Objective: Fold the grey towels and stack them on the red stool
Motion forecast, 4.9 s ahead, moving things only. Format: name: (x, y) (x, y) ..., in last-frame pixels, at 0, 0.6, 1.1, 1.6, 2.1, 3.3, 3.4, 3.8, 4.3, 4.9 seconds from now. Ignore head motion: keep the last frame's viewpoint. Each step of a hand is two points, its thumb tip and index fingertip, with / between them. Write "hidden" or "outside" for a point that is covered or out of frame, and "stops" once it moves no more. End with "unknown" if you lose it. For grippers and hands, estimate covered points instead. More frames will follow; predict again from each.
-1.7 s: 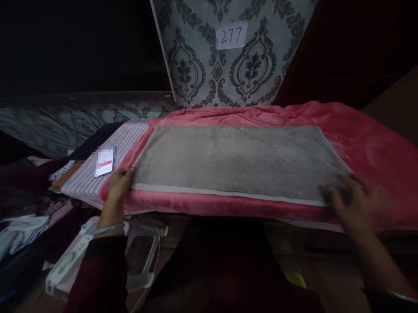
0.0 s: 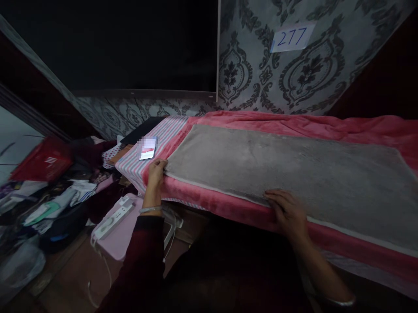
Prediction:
grey towel: (285, 170) (282, 170) (284, 169) (282, 169) (270, 164) (252, 157) stops
left hand: (168, 161)/(163, 165) (166, 164)/(163, 168) (166, 166)/(162, 168) (165, 165)/(160, 168) (164, 159)/(164, 160) (309, 200)/(310, 206) (310, 200)/(311, 206) (314, 206)/(317, 212) (311, 210)/(316, 215) (279, 201)/(279, 201)
right hand: (270, 199)/(262, 197) (270, 203)/(261, 201) (269, 203)/(261, 202) (269, 203)/(260, 202) (297, 207)/(285, 200) outside outside outside outside outside

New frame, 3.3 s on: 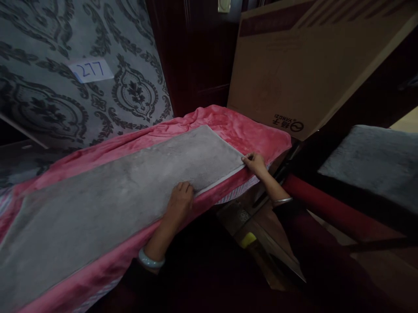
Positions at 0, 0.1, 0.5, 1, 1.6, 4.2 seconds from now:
left hand: (189, 192)/(193, 195) (189, 192)/(193, 194) (191, 195)/(196, 197) (192, 198)/(197, 198) (171, 212)/(173, 210) (55, 213)/(41, 212)
right hand: (241, 159)/(243, 160) (242, 158)/(244, 159) (243, 159)/(248, 162) (243, 159)/(249, 162) (241, 157)/(248, 161) (208, 178)/(207, 166)

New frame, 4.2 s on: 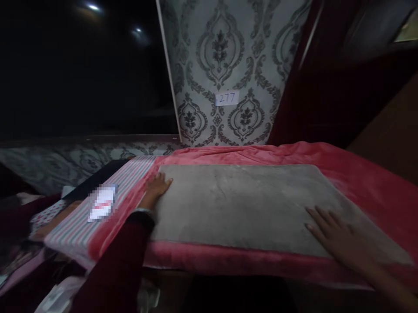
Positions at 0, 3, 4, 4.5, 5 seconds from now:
right hand: (307, 227)/(305, 210) (350, 213)/(345, 204) (257, 217)/(248, 208) (305, 214)/(298, 200) (298, 212)/(294, 200)

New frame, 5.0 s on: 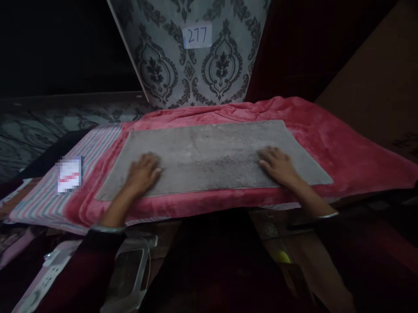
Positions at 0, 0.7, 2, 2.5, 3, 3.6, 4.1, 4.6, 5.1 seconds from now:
left hand: (171, 166)/(173, 155) (184, 144)/(182, 136) (160, 158)/(161, 148) (124, 176)/(126, 165) (154, 197)/(156, 187) (149, 197)/(157, 192) (159, 197)/(162, 195) (216, 193)/(223, 183) (241, 182)/(242, 181)
right hand: (259, 160)/(258, 152) (235, 142)/(234, 134) unknown

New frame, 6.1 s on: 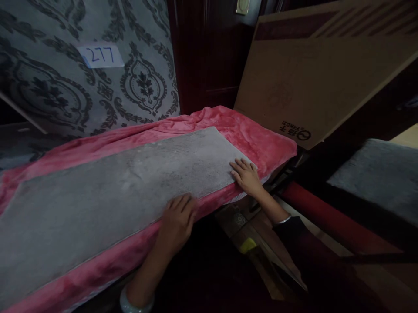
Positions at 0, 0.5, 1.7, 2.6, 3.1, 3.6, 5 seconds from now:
left hand: (191, 210)/(197, 199) (176, 225)/(175, 204) (142, 185)/(139, 172) (31, 200)/(29, 200) (3, 250)/(3, 244) outside (107, 262)/(112, 253)
right hand: (230, 171)/(228, 163) (218, 175)/(215, 164) (172, 164)/(168, 157) (208, 140)/(210, 137) (170, 188)/(162, 179) (170, 208)/(160, 196) (139, 240)/(133, 243)

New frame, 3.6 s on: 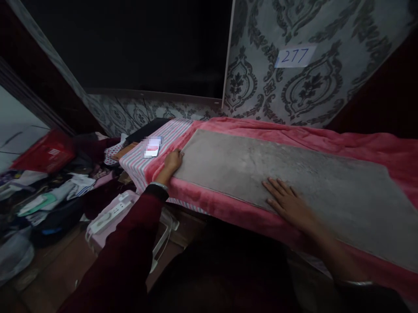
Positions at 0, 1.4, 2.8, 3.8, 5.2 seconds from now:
left hand: (182, 154)/(180, 152) (219, 193)/(221, 191) (209, 189)/(207, 187) (268, 210)/(275, 207) (304, 220)/(305, 219)
right hand: (267, 198)/(261, 183) (240, 198)/(235, 197) (227, 196)/(224, 193) (287, 214)/(284, 211) (325, 229)/(322, 223)

